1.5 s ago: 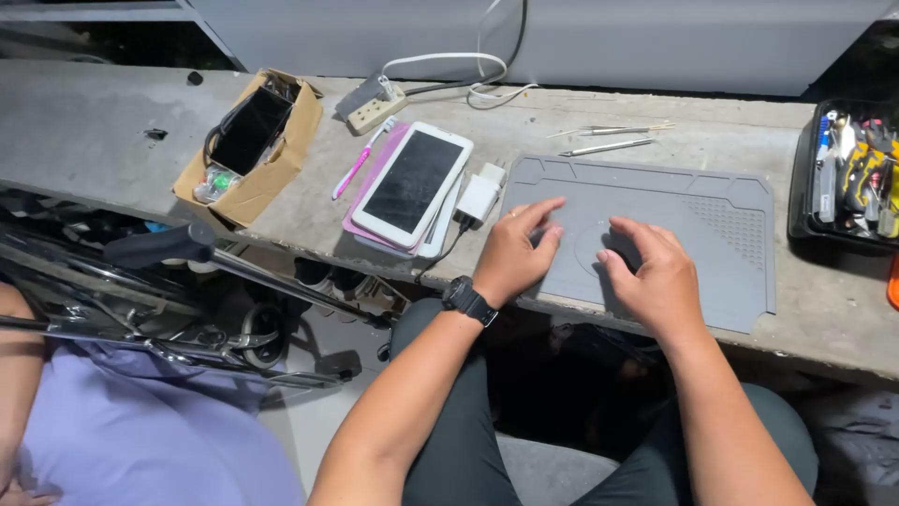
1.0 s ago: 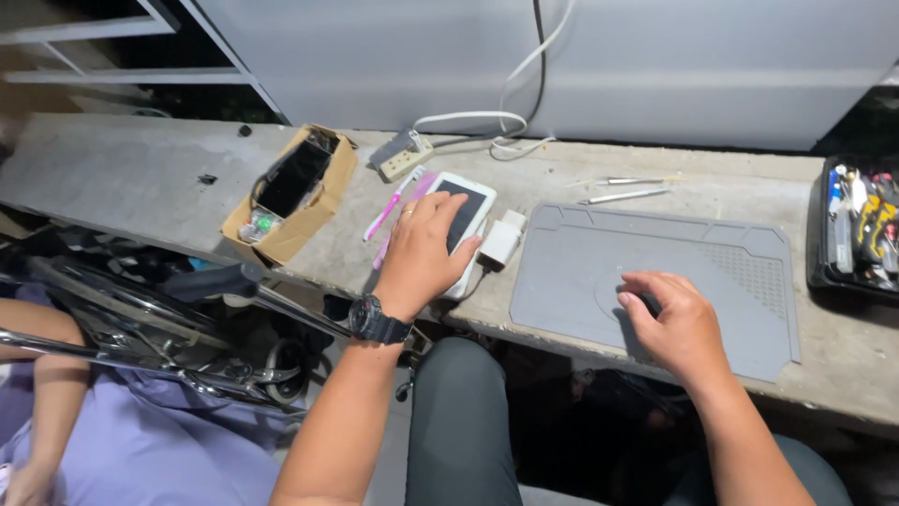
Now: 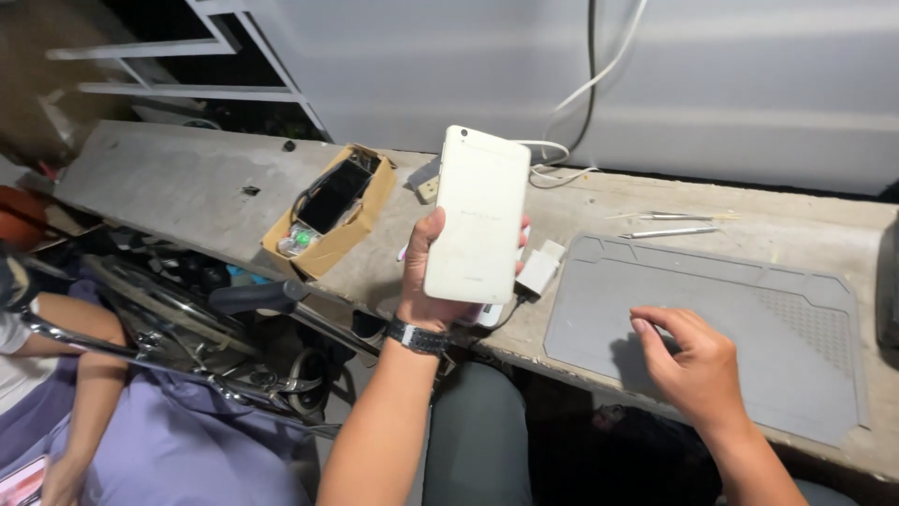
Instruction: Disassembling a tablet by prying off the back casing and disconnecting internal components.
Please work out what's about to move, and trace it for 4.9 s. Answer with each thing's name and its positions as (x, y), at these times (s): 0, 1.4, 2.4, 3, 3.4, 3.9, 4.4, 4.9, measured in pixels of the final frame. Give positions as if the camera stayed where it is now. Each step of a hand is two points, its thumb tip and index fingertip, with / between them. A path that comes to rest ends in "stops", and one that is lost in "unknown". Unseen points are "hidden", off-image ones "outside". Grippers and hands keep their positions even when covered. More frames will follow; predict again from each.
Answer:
white tablet: (478, 215) (639, 270) (641, 333) (637, 290) (654, 262) (712, 263) (813, 256) (719, 249)
left hand: (439, 217)/(508, 195) (592, 251)/(669, 245) (588, 303)/(675, 298) (635, 285)/(619, 253) (701, 311)/(633, 224) (740, 362)/(761, 325) (668, 354)/(714, 335) (724, 299)/(660, 220)
right hand: (641, 324)/(634, 319) (628, 349)/(651, 325) (636, 423)/(658, 388) (637, 382)/(641, 350) (681, 349)/(688, 310) (726, 334)/(736, 301) (793, 318)/(817, 300) (731, 319)/(745, 288)

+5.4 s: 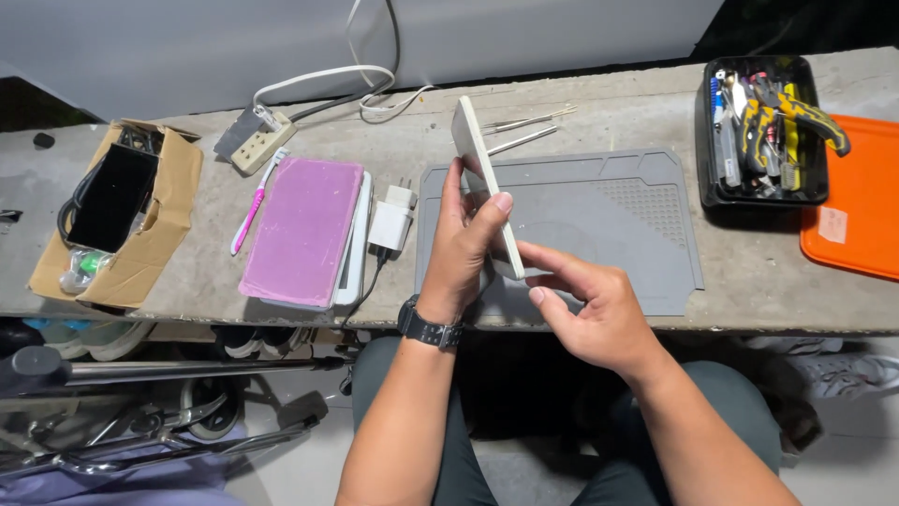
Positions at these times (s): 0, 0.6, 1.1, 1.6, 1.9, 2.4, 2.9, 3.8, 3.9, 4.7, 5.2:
white tablet: (486, 187) (481, 189) (485, 201) (494, 195) (496, 194) (504, 198) (580, 206) (562, 207) (564, 205) (540, 204) (532, 205)
left hand: (500, 193)/(453, 157) (520, 216)/(444, 168) (517, 209)/(440, 167) (540, 258)/(463, 160) (541, 269)/(470, 168) (544, 286)/(484, 170) (575, 277)/(560, 192) (540, 241)/(527, 186) (525, 248)/(520, 198) (559, 315)/(514, 185) (545, 318)/(506, 180)
right hand: (533, 291)/(519, 247) (531, 287)/(520, 247) (548, 282)/(526, 243) (544, 276)/(529, 242) (536, 277)/(526, 244) (536, 280)/(528, 240) (600, 229)/(584, 208) (589, 227)/(580, 216) (598, 224)/(600, 207) (563, 278)/(574, 205) (559, 298)/(566, 199)

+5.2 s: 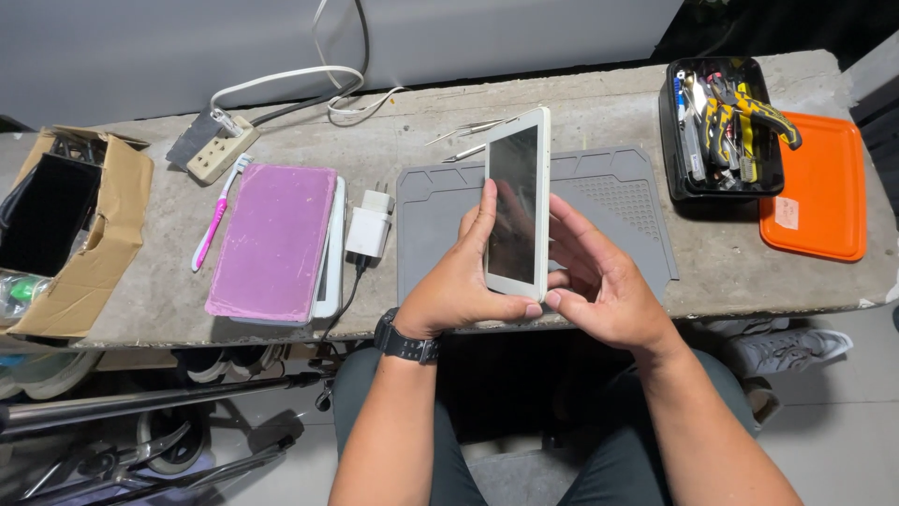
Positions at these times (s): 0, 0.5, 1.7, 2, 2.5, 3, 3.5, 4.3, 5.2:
white tablet: (517, 205) (511, 200) (509, 199) (534, 203) (536, 205) (552, 210) (572, 219) (556, 217) (560, 227)
left hand: (537, 317)/(488, 181) (538, 311)/(479, 175) (540, 285)/(472, 169) (553, 285)/(489, 169) (557, 288)/(495, 172) (564, 292)/(514, 176) (546, 310)/(531, 180) (563, 283)/(511, 167) (551, 292)/(521, 175)
right hand: (548, 297)/(550, 198) (545, 297)/(544, 198) (542, 296)/(539, 212) (557, 277)/(552, 210) (554, 279)/(551, 207) (569, 271)/(567, 219) (592, 263)/(636, 162) (583, 266)/(616, 172) (608, 249)/(616, 198)

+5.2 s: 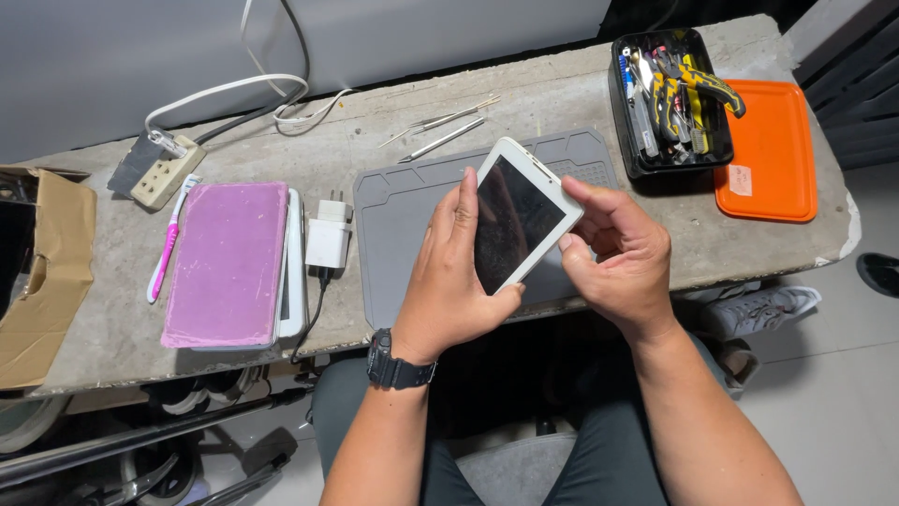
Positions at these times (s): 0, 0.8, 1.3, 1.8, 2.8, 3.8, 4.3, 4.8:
white tablet: (514, 219) (483, 231) (480, 230) (477, 235) (499, 205) (479, 232) (474, 237) (456, 244)
left hand: (513, 286)/(467, 171) (468, 288)/(466, 175) (464, 286)/(460, 170) (465, 289)/(465, 178) (429, 213)/(358, 165) (514, 248)/(488, 178) (511, 245)/(488, 188) (497, 261)/(469, 197)
right hand: (565, 236)/(567, 185) (562, 255)/(550, 214) (550, 267)/(539, 216) (561, 280)/(532, 273) (549, 250)/(548, 195) (542, 250)/(531, 223) (540, 253)/(530, 249) (533, 254)/(510, 258)

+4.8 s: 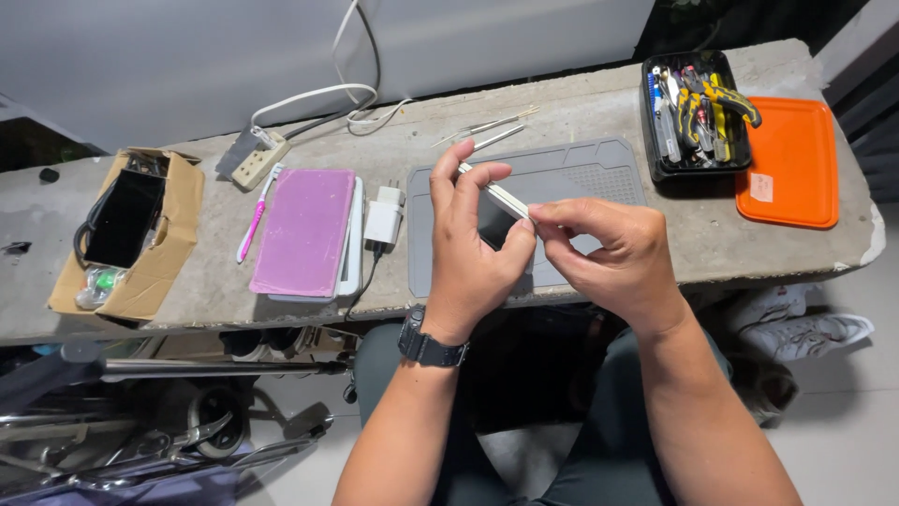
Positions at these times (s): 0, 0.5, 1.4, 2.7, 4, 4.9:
white tablet: (492, 208) (503, 203) (503, 218) (478, 231) (444, 279) (459, 269)
white tablet back cover: hidden hidden hidden (525, 201) (525, 199) (587, 171)
left hand: (524, 226)/(505, 172) (523, 227)/(514, 180) (508, 223)/(511, 178) (488, 252)/(458, 153) (391, 299)/(358, 258) (411, 306)/(384, 277)
right hand: (554, 220)/(534, 219) (549, 226)/(531, 212) (529, 280)/(513, 256) (586, 203)/(567, 172) (542, 257)/(542, 240) (598, 198)/(605, 174)

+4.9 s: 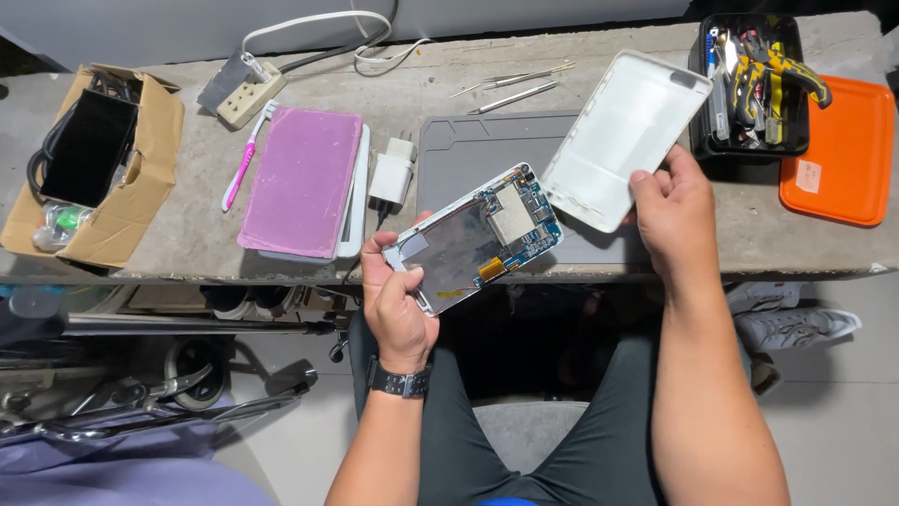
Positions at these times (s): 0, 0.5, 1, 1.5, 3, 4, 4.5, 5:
white tablet: (473, 239) (476, 237) (484, 234) (502, 243) (522, 248) (536, 235) (567, 227) (573, 227)
white tablet back cover: (625, 141) (600, 170) (602, 152) stops
left hand: (418, 275)/(390, 241) (428, 271)/(399, 235) (435, 272)/(403, 236) (467, 265)/(422, 232) (464, 271)/(474, 245) (530, 195)/(537, 177) (538, 219)/(559, 189) (547, 230)/(566, 187)
right hand: (633, 172)/(642, 146) (638, 180)/(649, 159) (561, 201)/(556, 176) (571, 196)/(566, 174) (579, 191)/(565, 171) (580, 172)/(573, 156) (613, 153)/(610, 145) (616, 153)/(616, 147)

